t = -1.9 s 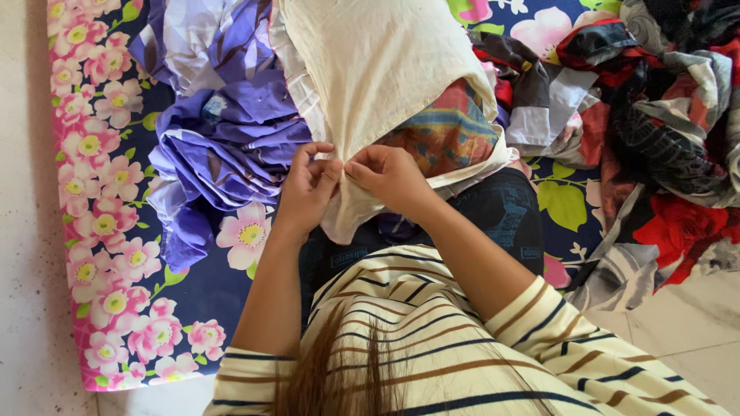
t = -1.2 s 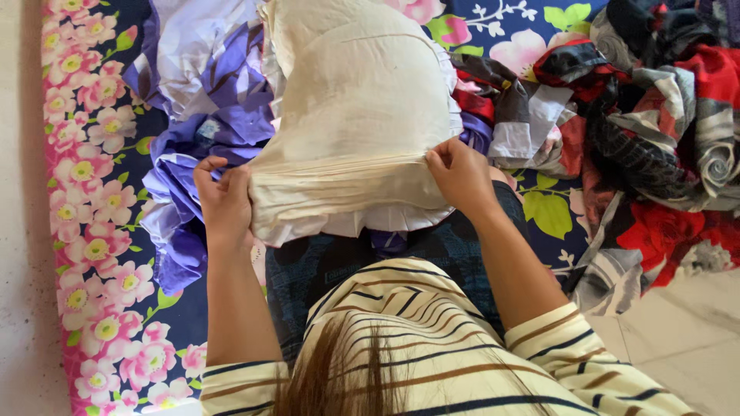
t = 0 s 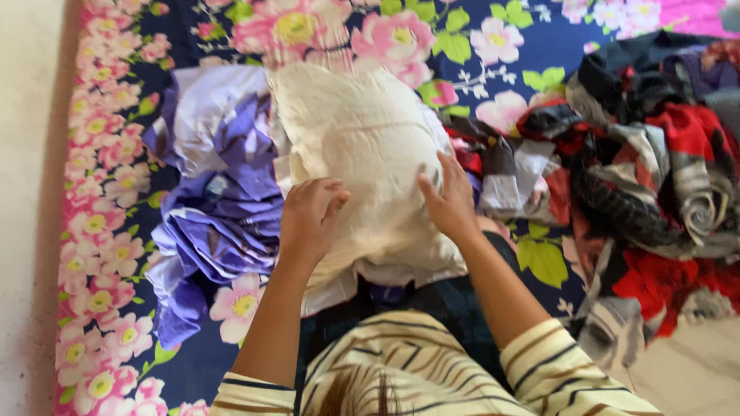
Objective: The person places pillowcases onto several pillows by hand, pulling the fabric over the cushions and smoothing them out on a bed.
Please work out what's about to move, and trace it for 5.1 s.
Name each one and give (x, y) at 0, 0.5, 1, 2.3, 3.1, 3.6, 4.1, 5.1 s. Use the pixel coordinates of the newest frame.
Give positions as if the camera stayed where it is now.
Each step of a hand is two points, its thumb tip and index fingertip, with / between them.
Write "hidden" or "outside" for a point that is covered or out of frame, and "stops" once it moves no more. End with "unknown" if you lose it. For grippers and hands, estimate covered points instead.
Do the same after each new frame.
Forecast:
pillow in cream ruffled pillowcase: (368, 173) (359, 181) (362, 187) (370, 186) (400, 148) (526, 8) (523, 61) (523, 61)
dark pillowcase with red flowers: (503, 168) (503, 168) (503, 168) (503, 168) (503, 168) (503, 168) (503, 168) (435, 137)
left hand: (348, 195)/(338, 185) (364, 150)/(336, 112) (373, 140)/(344, 111) (322, 219)/(300, 219) (316, 169)/(321, 160) (358, 142)/(363, 132) (362, 184)/(361, 175) (293, 204)/(294, 196)
right hand: (421, 179)/(443, 151) (367, 208)/(368, 173) (356, 119)/(370, 91) (427, 213)/(420, 206) (457, 91)/(466, 71) (466, 53)/outside (408, 208)/(420, 164) (408, 139)/(412, 146)

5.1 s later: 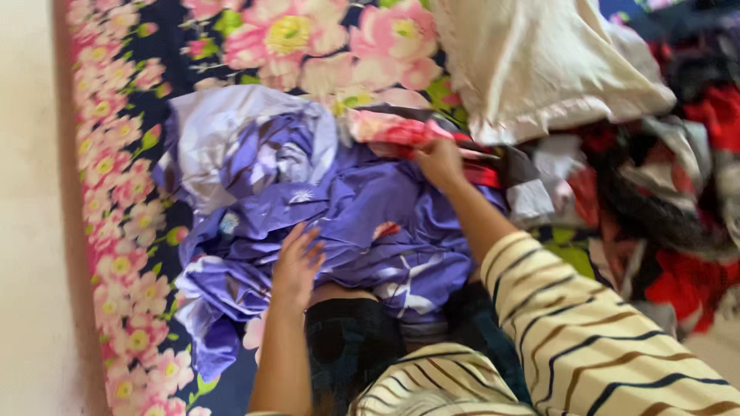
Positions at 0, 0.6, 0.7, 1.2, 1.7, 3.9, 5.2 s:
dark pillowcase with red flowers: (445, 144) (504, 237) (518, 242) (575, 236) (625, 306) (373, 169) (373, 169)
light blue leaf-print pillowcase: outside outside outside outside outside outside (535, 160)
blue Angry Birds pillow: hidden hidden hidden hidden hidden outside (547, 164)
left hand: (304, 240)/(304, 226) (452, 219)/(470, 211) (453, 211)/(474, 205) (358, 172)/(357, 159) (515, 255)/(523, 216) (503, 75)/(510, 62) (376, 148)/(382, 146)
right hand: (417, 151)/(421, 156) (516, 241)/(541, 210) (525, 246)/(549, 212) (644, 203)/(630, 211) (529, 243)/(540, 213) outside (613, 195)/(592, 195)

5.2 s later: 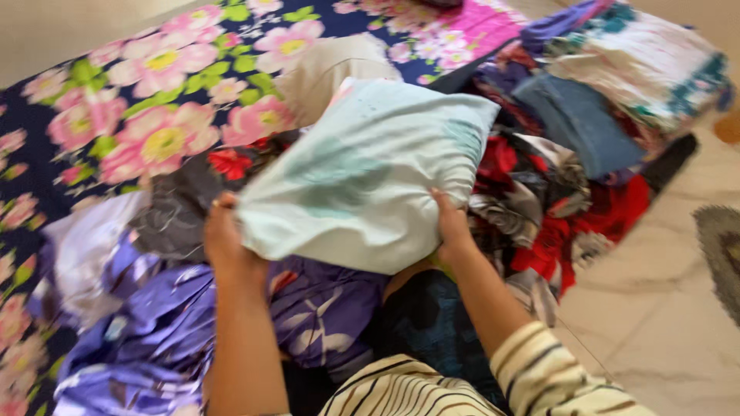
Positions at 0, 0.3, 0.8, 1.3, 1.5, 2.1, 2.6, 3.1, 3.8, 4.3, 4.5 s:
light blue leaf-print pillowcase: (370, 179) (272, 217) (183, 238) (125, 256) (125, 253) (147, 264) (138, 236) (170, 254) (153, 263) (217, 314) (213, 320)
blue Angry Birds pillow: (376, 179) (275, 222) (178, 259) (104, 267) (93, 272) (119, 288) (142, 292) (198, 283) (231, 265) (243, 291) (258, 279)
left hand: (231, 202)/(233, 199) (205, 252)/(162, 213) (109, 308)/(104, 290) (110, 377)/(122, 361) (82, 380)/(31, 393) (164, 368)/(167, 372) (65, 386)/(89, 364) (222, 311)/(185, 311) (312, 314)/(301, 302) (143, 343)/(92, 361) (149, 349)/(151, 364)
right hand: (434, 189)/(432, 195) (263, 207)/(259, 200) (242, 250)/(238, 219) (144, 331)/(119, 312) (151, 373)/(148, 368) (192, 331)/(198, 329) (273, 222)/(250, 234) (259, 272)/(272, 254) (247, 227)/(223, 215) (275, 263)/(261, 235) (234, 263)/(209, 258)

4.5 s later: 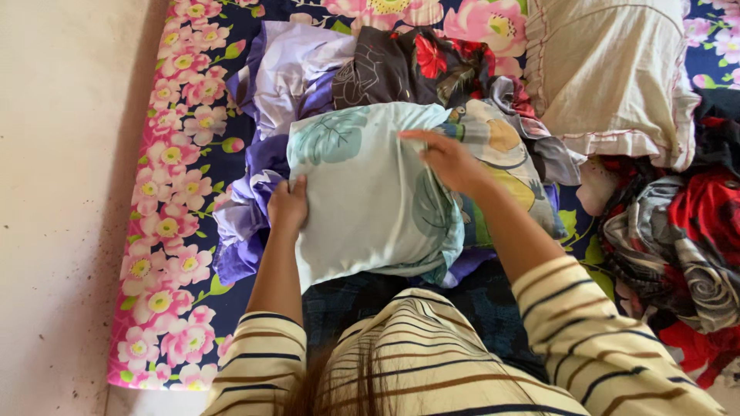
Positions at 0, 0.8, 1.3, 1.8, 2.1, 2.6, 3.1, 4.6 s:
light blue leaf-print pillowcase: (370, 191) (370, 170) (318, 182) (348, 205) (280, 219) (220, 246) (208, 251) (208, 251)
blue Angry Birds pillow: (451, 187) (526, 185) (495, 170) (497, 173) (497, 173) (497, 173) (508, 166) (518, 178)
left hand: (302, 178)/(292, 189) (225, 147)/(249, 139) (254, 172)/(229, 177) (304, 224)/(300, 214) (258, 250)/(233, 224) (229, 238)/(136, 229) (441, 213)/(398, 198) (420, 167)/(396, 152)
right hand: (422, 156)/(405, 138) (667, 112)/(656, 116) (503, 163)/(525, 134) (342, 187)/(347, 133) (229, 229)/(208, 214) (311, 196)/(305, 169) (473, 152)/(490, 122) (567, 148)/(566, 145)

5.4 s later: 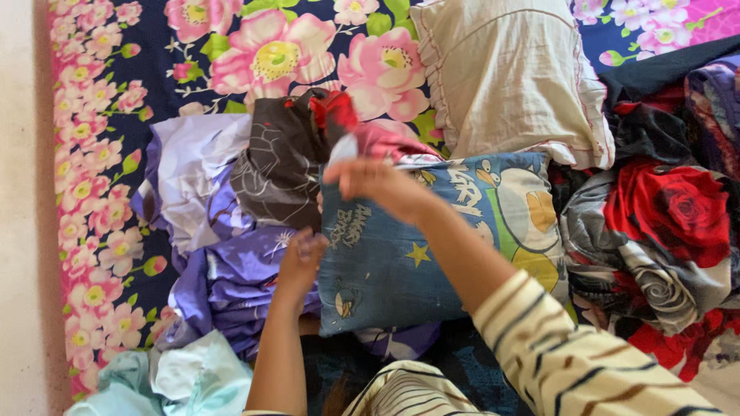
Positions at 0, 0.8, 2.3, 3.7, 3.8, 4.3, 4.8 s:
dark pillowcase with red flowers: (318, 150) (325, 244) (244, 270) (258, 281) (262, 273) (261, 274) (257, 290)
left hand: (330, 248)/(317, 240) (279, 319)/(279, 288) (265, 352)/(255, 308) (387, 330)/(366, 276) (389, 322)/(365, 267) (375, 307)/(362, 273) (202, 294)/(183, 301)
right hand: (344, 190)/(331, 180) (371, 254)/(363, 256) (202, 380)/(146, 376) (360, 210)/(353, 153) (365, 212)/(360, 166) (385, 331)/(350, 270) (380, 293)/(380, 282)

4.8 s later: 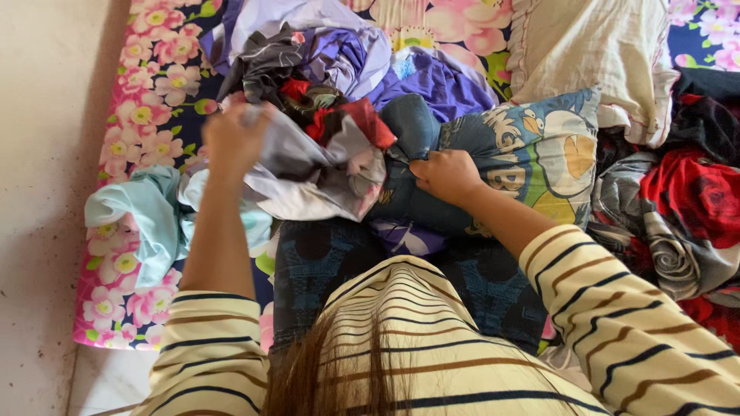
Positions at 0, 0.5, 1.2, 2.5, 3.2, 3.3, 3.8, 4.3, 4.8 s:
dark pillowcase with red flowers: (306, 144) (292, 112) (264, 83) (298, 123) (304, 141) (298, 125) (314, 111) (317, 63) (351, 88)
blue Angry Birds pillow: (486, 168) (510, 114) (374, 160) (377, 182) (382, 187) (378, 178) (376, 177) (384, 164) (351, 201)
left hand: (272, 107)/(251, 111) (201, 34)/(216, 44) (212, 125)/(231, 131) (435, 134)/(434, 127) (339, 109)/(340, 98) (393, 151)/(401, 139) (373, 213)/(334, 145) (295, 104)/(272, 73) (338, 172)/(326, 122)
right hand: (417, 183)/(421, 174) (516, 123)/(547, 126) (373, 91)/(391, 100) (332, 145)/(329, 134) (426, 146)/(421, 133) (435, 112)/(444, 81) (419, 136)/(439, 112) (470, 117)/(453, 124) (408, 175)/(417, 163)

